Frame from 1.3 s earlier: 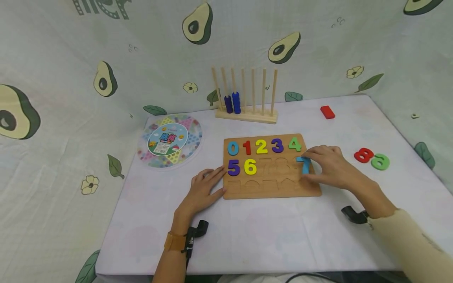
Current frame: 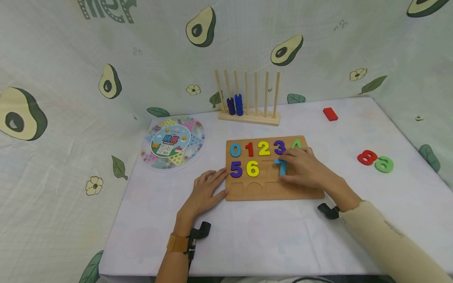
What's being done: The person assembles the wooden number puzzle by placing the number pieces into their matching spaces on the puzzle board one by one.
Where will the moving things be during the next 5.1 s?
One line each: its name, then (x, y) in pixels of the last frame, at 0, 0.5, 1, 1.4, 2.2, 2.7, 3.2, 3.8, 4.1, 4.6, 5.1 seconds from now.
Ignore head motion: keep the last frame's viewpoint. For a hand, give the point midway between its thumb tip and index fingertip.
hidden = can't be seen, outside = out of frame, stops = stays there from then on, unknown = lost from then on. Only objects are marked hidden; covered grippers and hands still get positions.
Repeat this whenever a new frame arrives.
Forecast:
blue number 7 piece: (282, 167) (277, 167) (272, 166) stops
right hand: (282, 171) (277, 171) (272, 170) (269, 170) (274, 167) (299, 167) (326, 166) (355, 162) (361, 160) (371, 157) (375, 158)

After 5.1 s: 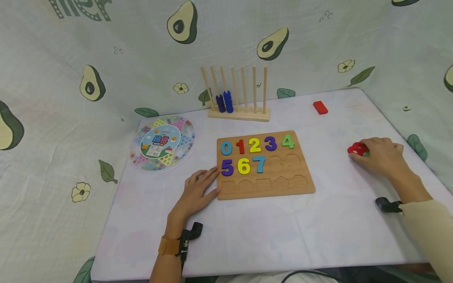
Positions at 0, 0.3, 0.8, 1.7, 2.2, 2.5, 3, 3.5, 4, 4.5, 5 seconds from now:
red number 8 piece: (357, 149) (350, 150) (336, 152) (318, 155) (310, 157) (304, 158) (294, 159) (285, 161) (277, 164) stops
right hand: (364, 150) (357, 152) (341, 154) (323, 157) (314, 159) (307, 160) (296, 161) (287, 164) (278, 167) (276, 167) (288, 163)

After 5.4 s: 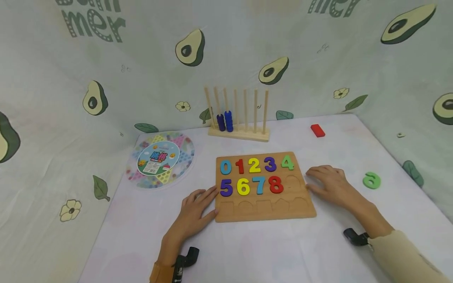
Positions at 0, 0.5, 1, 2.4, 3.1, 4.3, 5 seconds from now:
green number 9 piece: (372, 180) (372, 181) (372, 182) (357, 188) (353, 188) (322, 184) (307, 184)
right hand: (311, 182) (347, 179) (376, 181) (360, 191) (356, 191) (324, 186) (309, 185)

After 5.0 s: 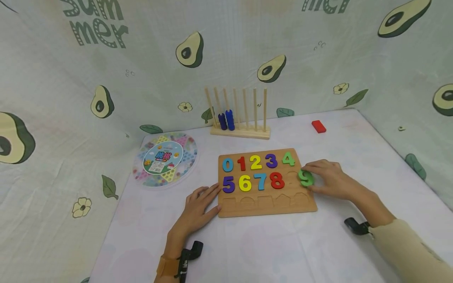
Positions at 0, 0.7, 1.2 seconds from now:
green number 9 piece: (306, 178) (296, 178) (294, 178)
right hand: (310, 181) (300, 181) (296, 180)

